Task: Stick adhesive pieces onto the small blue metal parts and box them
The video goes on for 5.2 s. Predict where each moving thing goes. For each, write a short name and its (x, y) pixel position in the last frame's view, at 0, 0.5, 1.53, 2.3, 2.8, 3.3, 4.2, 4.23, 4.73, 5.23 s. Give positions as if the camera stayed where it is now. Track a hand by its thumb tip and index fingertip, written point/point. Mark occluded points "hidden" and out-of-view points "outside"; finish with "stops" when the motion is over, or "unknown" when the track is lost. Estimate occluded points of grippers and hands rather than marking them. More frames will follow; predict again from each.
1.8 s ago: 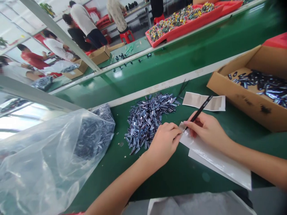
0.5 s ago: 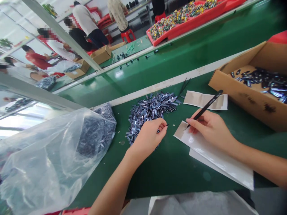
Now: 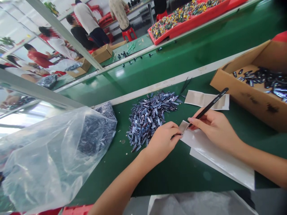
black tweezers: (208, 108) (204, 113) (230, 135) (199, 116) (200, 110) (201, 111) (202, 110) (203, 110) (207, 108) (204, 113)
small blue metal part: (175, 136) (184, 135) (184, 138) hidden hidden hidden hidden hidden hidden hidden
small blue metal part: hidden hidden hidden hidden hidden hidden hidden hidden (175, 128) (185, 137)
left hand: (182, 136)/(184, 138) (192, 143)/(188, 139) (189, 137)/(190, 138) unknown
right hand: (188, 119)/(192, 122) (186, 127)/(190, 130) (192, 139)/(192, 139) (188, 121)/(193, 124) (184, 122)/(189, 125) (185, 121)/(191, 125) (186, 122)/(192, 125) (186, 122)/(192, 125) (188, 120)/(193, 123) (187, 126)/(191, 128)

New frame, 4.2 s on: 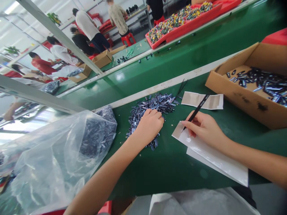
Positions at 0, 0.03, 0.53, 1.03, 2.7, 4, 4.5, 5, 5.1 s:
small blue metal part: hidden hidden (172, 128) (182, 137) hidden hidden hidden hidden hidden
left hand: (163, 121)/(160, 124) (163, 121)/(160, 124) (173, 132)/(174, 130) (186, 139)/(184, 136) unknown

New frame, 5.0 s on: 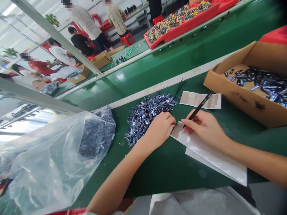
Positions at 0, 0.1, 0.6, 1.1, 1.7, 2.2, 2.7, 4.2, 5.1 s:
black tweezers: (197, 110) (198, 109) (194, 114) (197, 110) (199, 111) (217, 133) (200, 113) (192, 114) (188, 116)
small blue metal part: (175, 124) (175, 124) (178, 133) (180, 133) (180, 133) (179, 133) (177, 122) hidden hidden
left hand: (174, 124)/(175, 125) (174, 125)/(174, 126) (179, 130)/(180, 129) (183, 138)/(184, 137) (184, 138)/(184, 136) (183, 134)/(184, 135) (179, 124)/(180, 129) (156, 132)/(159, 133) (171, 139)/(172, 136)
right hand: (181, 120)/(186, 123) (181, 120)/(186, 123) (180, 126)/(185, 129) (182, 123)/(187, 125) (182, 125)/(184, 127) (184, 133)/(183, 135) (191, 115)/(189, 117) (176, 126)/(179, 124) (174, 129)/(178, 131)

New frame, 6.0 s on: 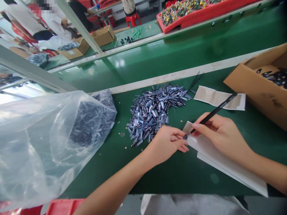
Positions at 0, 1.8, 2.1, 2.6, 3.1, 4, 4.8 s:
black tweezers: (212, 114) (210, 114) (206, 116) (208, 115) (209, 115) (223, 111) (221, 115)
left hand: (188, 142)/(187, 139) (218, 101)/(217, 110) (183, 138)/(187, 141) (174, 129)/(171, 134) (170, 125)/(168, 129) (191, 136)/(188, 131) (197, 142)/(194, 137)
right hand: (192, 124)/(195, 129) (192, 126)/(197, 131) (189, 128)/(192, 132) (190, 127)/(194, 132) (191, 128)/(195, 132) (198, 121)/(201, 127) (196, 126)/(198, 131)

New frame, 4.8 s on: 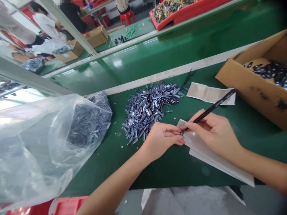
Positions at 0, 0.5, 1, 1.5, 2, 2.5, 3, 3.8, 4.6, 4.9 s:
black tweezers: (209, 111) (232, 127) (201, 116) (196, 114) (195, 115) (210, 109) (215, 105) (231, 111) (222, 105) (213, 95)
white adhesive backing sheet: (213, 152) (213, 152) (213, 152) (216, 152) (215, 152) (217, 151) (217, 151) (217, 151) (217, 151) (222, 149)
small blue metal part: (168, 112) (168, 112) (168, 112) (168, 112) (168, 112) (170, 111) (185, 128) (187, 126) hidden hidden
left hand: (188, 138)/(186, 133) (186, 132)/(186, 131) unknown
right hand: (186, 123)/(188, 127) (190, 131)/(191, 132) (188, 118)/(192, 121) (181, 127)/(183, 131) (180, 127)/(183, 132) (187, 120)/(192, 124) (191, 117)/(194, 121) (195, 122)/(195, 124) (197, 112)/(199, 115) (193, 107)/(196, 111)

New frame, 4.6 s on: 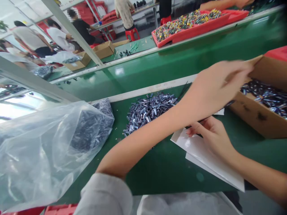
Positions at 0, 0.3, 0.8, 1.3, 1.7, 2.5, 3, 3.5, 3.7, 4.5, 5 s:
black tweezers: (211, 115) (204, 106) (200, 108) (202, 108) (201, 108) (196, 116) (206, 112) (209, 113) (211, 114) (211, 111) (205, 112)
small blue metal part: hidden hidden hidden hidden hidden (180, 132) (182, 133) (182, 133) (182, 133) (202, 96) hidden
right hand: (190, 121)/(192, 124) (188, 117)/(190, 120) (185, 118)/(188, 122) (186, 117)/(189, 122) (185, 117)/(190, 122) (187, 122)/(189, 127) (187, 124)/(189, 127) (186, 125)/(189, 128) (187, 126)/(188, 128) (191, 118)/(193, 120) (188, 120)/(192, 125)

